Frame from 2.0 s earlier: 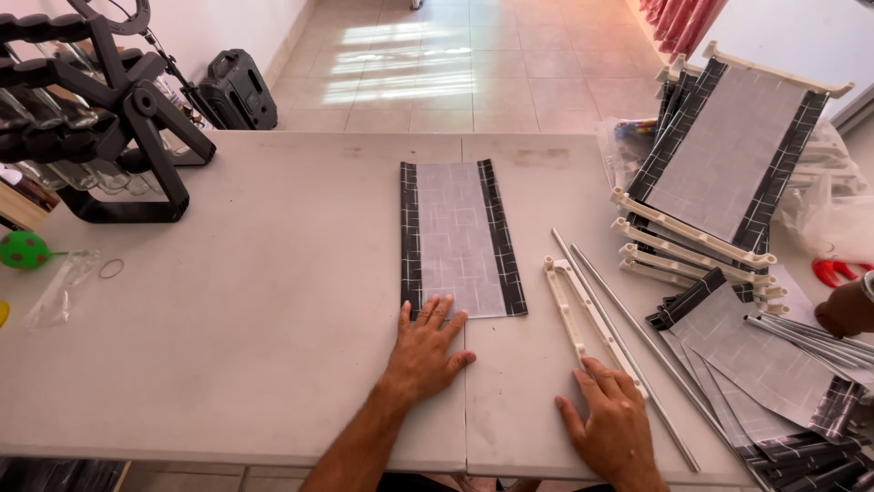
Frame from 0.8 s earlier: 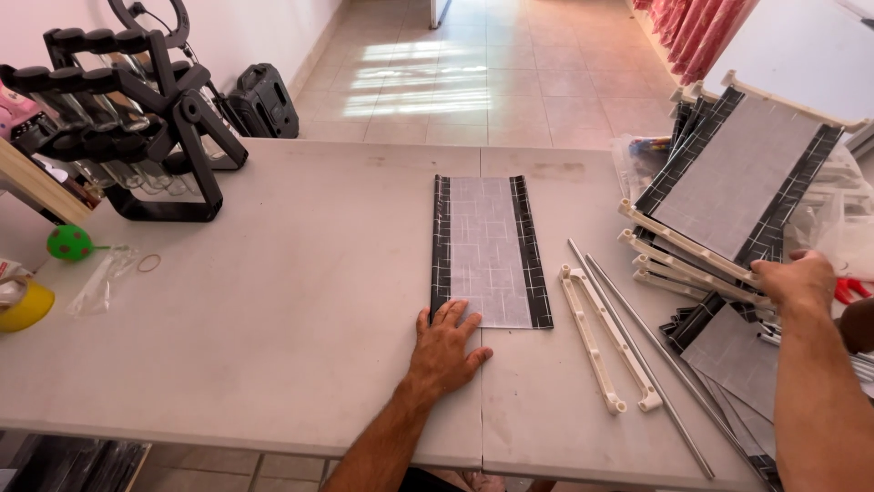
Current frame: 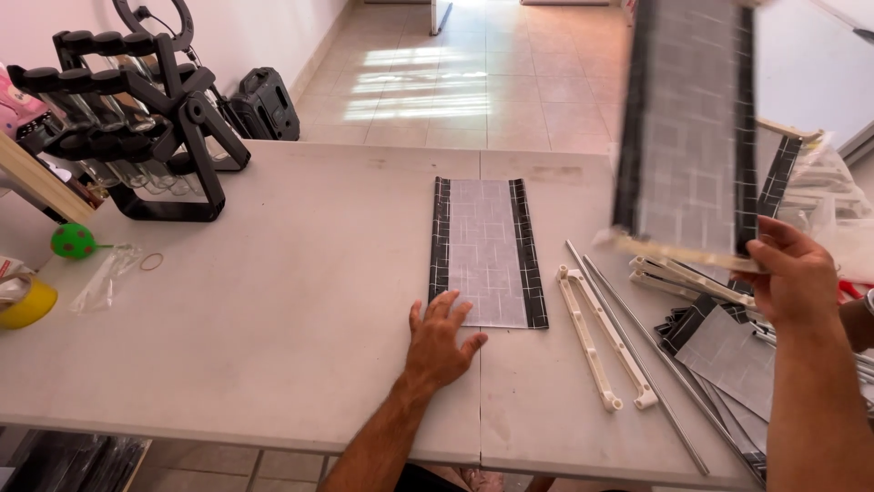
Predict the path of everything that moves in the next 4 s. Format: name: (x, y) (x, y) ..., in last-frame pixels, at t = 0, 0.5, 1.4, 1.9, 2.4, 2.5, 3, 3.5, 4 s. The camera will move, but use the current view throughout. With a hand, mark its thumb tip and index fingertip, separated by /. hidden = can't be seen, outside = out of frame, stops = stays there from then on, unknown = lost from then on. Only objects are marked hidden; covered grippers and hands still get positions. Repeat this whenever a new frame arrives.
grey and black grid-patterned fabric shelf panel: (690, 123) (486, 416) (388, 464) (384, 457) (406, 462) (407, 466) (411, 457) (432, 477) (413, 435)
cream plastic side bracket: (683, 256) (649, 450) outside (577, 484) (586, 455) (588, 459) (589, 443) (605, 449) (636, 451)
cream plastic side bracket: (588, 222) (325, 379) (230, 447) (221, 438) (239, 449) (241, 452) (248, 450) outside (292, 429)
left hand: (483, 335)/(469, 305) (500, 448)/(494, 417) (548, 429)/(537, 428) (537, 414)/(525, 416) (521, 388)/(520, 379) (520, 385)/(521, 378) (518, 381)/(522, 381) (527, 404)/(517, 400) (580, 426)/(535, 439)
right hand: (750, 245)/(757, 223) (626, 369)/(614, 362) (533, 436)/(582, 430) (533, 421)/(575, 413) (557, 361)/(551, 337) (558, 357)/(550, 334) (560, 358)/(547, 336) (567, 364)/(554, 337) (596, 449)/(604, 430)

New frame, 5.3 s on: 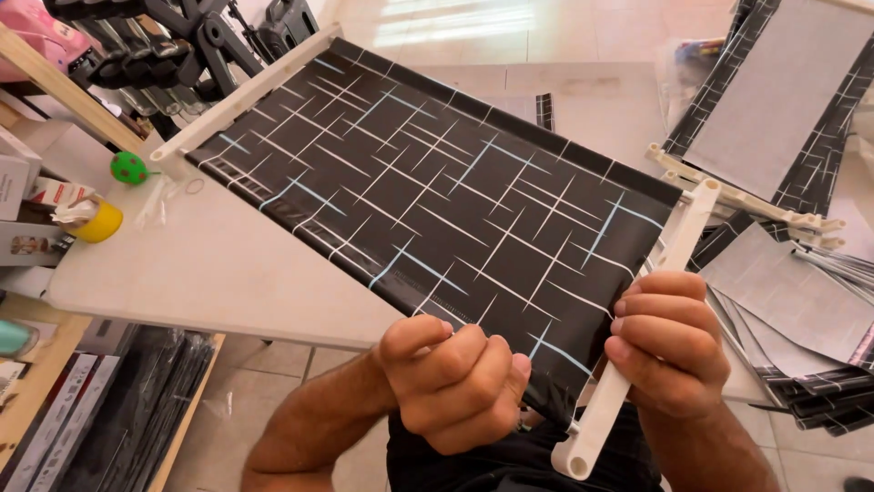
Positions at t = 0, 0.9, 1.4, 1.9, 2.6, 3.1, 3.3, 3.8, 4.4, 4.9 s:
grey and black grid-patterned fabric shelf panel: (437, 212) (394, 251) (407, 337) (401, 328) (398, 324) (406, 314) (324, 290) (425, 264) (445, 367) (547, 415)
cream plastic side bracket: (639, 325) (635, 252) (567, 334) (566, 338) (555, 337) (579, 329) (574, 297) (585, 333) (597, 349) (597, 382)
cream plastic side bracket: (249, 96) (202, 235) (237, 314) (242, 293) (242, 291) (256, 287) (208, 282) (276, 205) (269, 299) (228, 327)
left hand: (514, 363)/(502, 381) (543, 215)/(523, 204) (486, 266)/(551, 216) (516, 260)/(544, 215) (547, 252)/(517, 254) (551, 279)/(538, 280) (557, 264)/(540, 259) (559, 429)/(561, 409) (579, 321)/(553, 308) (562, 359)/(553, 350)
right hand: (617, 340)/(615, 347) (605, 293)/(597, 253) (558, 343)/(549, 318) (555, 346)/(550, 321) (543, 341)/(540, 323) (559, 336)/(568, 288) (585, 311)/(585, 275) (601, 234)/(606, 211) (588, 308)/(575, 269) (585, 363)/(578, 336)

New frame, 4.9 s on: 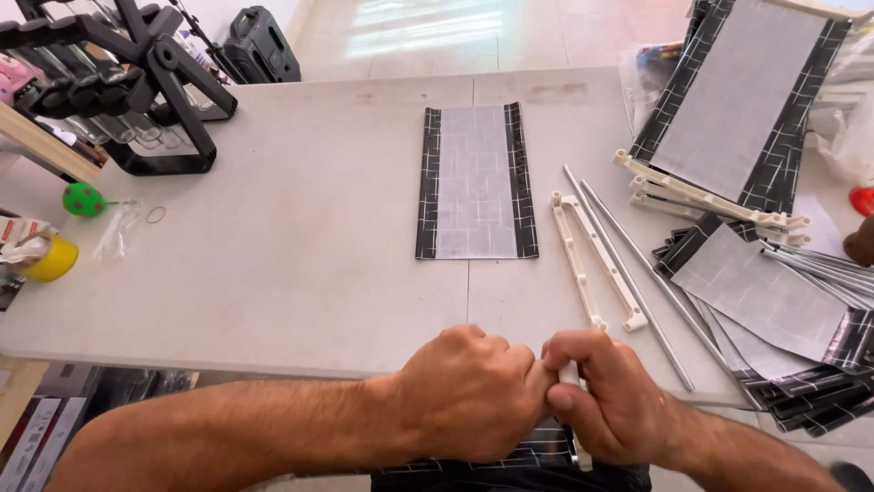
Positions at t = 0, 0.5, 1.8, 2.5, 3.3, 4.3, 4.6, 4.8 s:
grey and black grid-patterned fabric shelf panel: (526, 448) hidden (373, 303) (414, 298) (306, 266) (436, 289) (444, 288) (460, 277)
cream plastic side bracket: (575, 410) (584, 402) (508, 277) (535, 268) (550, 241) (548, 202) (557, 193) (557, 191)
cream plastic side bracket: (172, 384) (154, 398) (227, 293) (155, 280) (144, 283) (176, 285) (182, 300) (210, 286)
left hand: (538, 387)/(530, 376) (547, 405)/(519, 409) (497, 189)/(460, 214) (490, 259)/(459, 272) (484, 209)/(465, 219) (480, 200)/(489, 176) (505, 201)/(495, 169) (486, 189)/(485, 191)
right hand: (561, 391)/(554, 360) (571, 419)/(568, 385) (512, 372)/(499, 353) (497, 268)/(525, 241) (539, 270)/(535, 231) (545, 235)/(546, 187) (552, 224)/(559, 190) (558, 227)/(562, 186)

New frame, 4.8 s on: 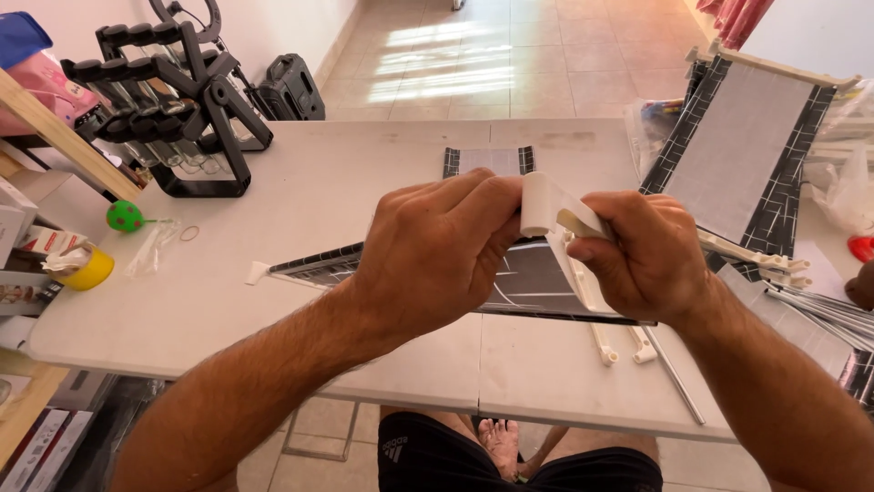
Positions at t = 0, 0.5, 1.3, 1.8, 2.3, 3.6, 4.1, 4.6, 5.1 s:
grey and black grid-patterned fabric shelf panel: (492, 284) (361, 265) (374, 266) (339, 242) (297, 209) (304, 239) (400, 264) (435, 252) (512, 218)
cream plastic side bracket: (576, 216) (579, 247) (607, 153) (508, 80) (531, 270) (586, 193) (644, 301) (577, 269) (577, 269)
cream plastic side bracket: (280, 277) (253, 259) (289, 240) (174, 240) (110, 240) (80, 230) (168, 267) (294, 260) (373, 246)
left hand: (522, 205)/(520, 207) (521, 241)/(525, 253) (525, 308)/(529, 327) (497, 237)/(507, 232) (477, 162)/(463, 179) (475, 224)/(478, 238) (415, 183)/(408, 191) (533, 155)/(528, 140) (309, 258)/(299, 252)
right hand: (577, 246)/(581, 213) (572, 272)/(567, 231) (581, 212)/(569, 206) (538, 332)/(554, 289) (518, 250)/(563, 242) (606, 227)/(576, 234) (608, 221)/(608, 197) (564, 226)/(534, 218) (605, 205)/(620, 178)

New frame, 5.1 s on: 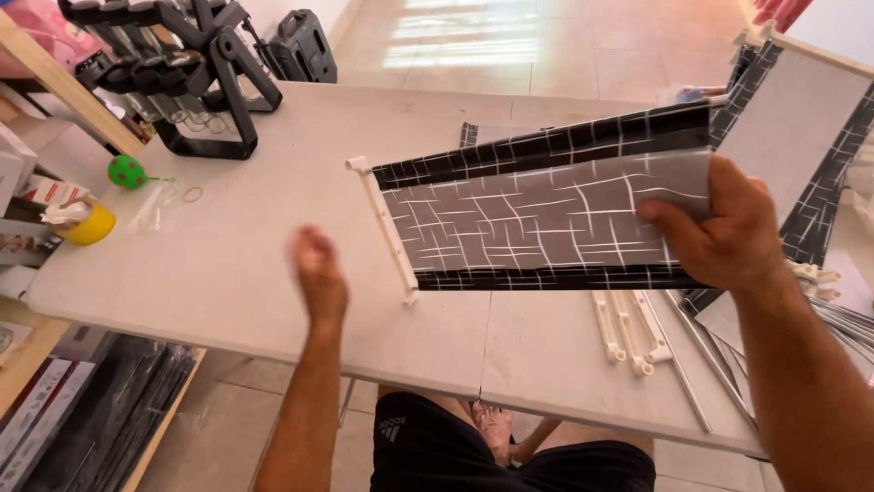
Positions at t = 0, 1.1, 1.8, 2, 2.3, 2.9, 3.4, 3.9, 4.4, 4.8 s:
grey and black grid-patterned fabric shelf panel: (539, 212) (554, 143) (501, 199) stops
cream plastic side bracket: (386, 230) (32, 474) (268, 286) (341, 245) (450, 231) (531, 227) (479, 203) (475, 202) (482, 197) (421, 192)
silver metal rod: hidden (191, 330) (448, 317) (497, 333) (593, 346) (619, 329) (700, 284) (680, 301) (651, 307) (682, 275)
silver metal rod: hidden (35, 171) (412, 176) (528, 184) (680, 212) (755, 209) (711, 99) (675, 130) (684, 141) (568, 97)
left hand: (317, 236)/(307, 227) outside/(7, 447) (262, 272)/(279, 276) (334, 229)/(355, 240) (452, 219)/(463, 227) (508, 281)/(509, 307) (481, 246)/(498, 281) (478, 252)/(487, 287) (477, 243)/(484, 281) (434, 242)/(450, 274)
right hand: (643, 206)/(663, 177) (567, 198)/(577, 201) (621, 286)/(577, 289) (648, 339)/(625, 325) (585, 358)/(610, 368) (573, 313)/(594, 344) (566, 287)/(591, 287) (572, 292)/(600, 309) (586, 285)/(606, 321) (639, 275)/(650, 281)

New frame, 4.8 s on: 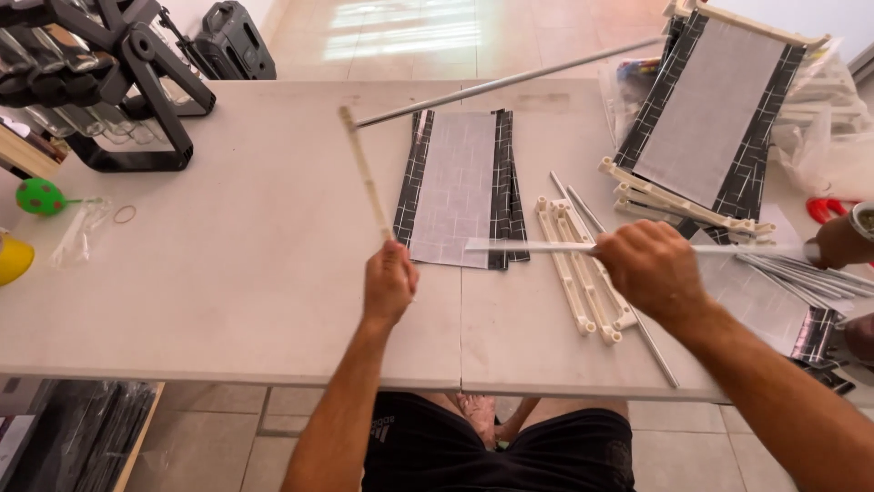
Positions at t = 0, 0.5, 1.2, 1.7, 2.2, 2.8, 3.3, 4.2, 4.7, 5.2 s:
cream plastic side bracket: (371, 191) (389, 219) (411, 338) (441, 361) (449, 373) (445, 377) (412, 369) (538, 322) (618, 257) (653, 258)
silver metal rod: (635, 247) (629, 265) stops
silver metal rod: (508, 81) (536, 127) (590, 292) (611, 328) (648, 281) (658, 288) (618, 309) (636, 263) (649, 269) (649, 269)
left hand: (392, 242)/(412, 272) (396, 268)/(417, 297) (429, 319)/(433, 281) (477, 354)/(481, 316) (455, 257)/(468, 273) (461, 266)/(464, 282) (444, 287)/(441, 284) (505, 250)/(508, 240) (603, 205)/(585, 185) (686, 240)/(688, 211)
right hand: (596, 250)/(606, 255) (610, 253)/(609, 229) (579, 300)/(597, 313) (549, 323)/(573, 353) (546, 288)/(568, 280) (556, 293)/(585, 292) (576, 303)/(603, 322) (641, 274)/(644, 252) (681, 351)/(683, 349) (687, 347)/(687, 352)

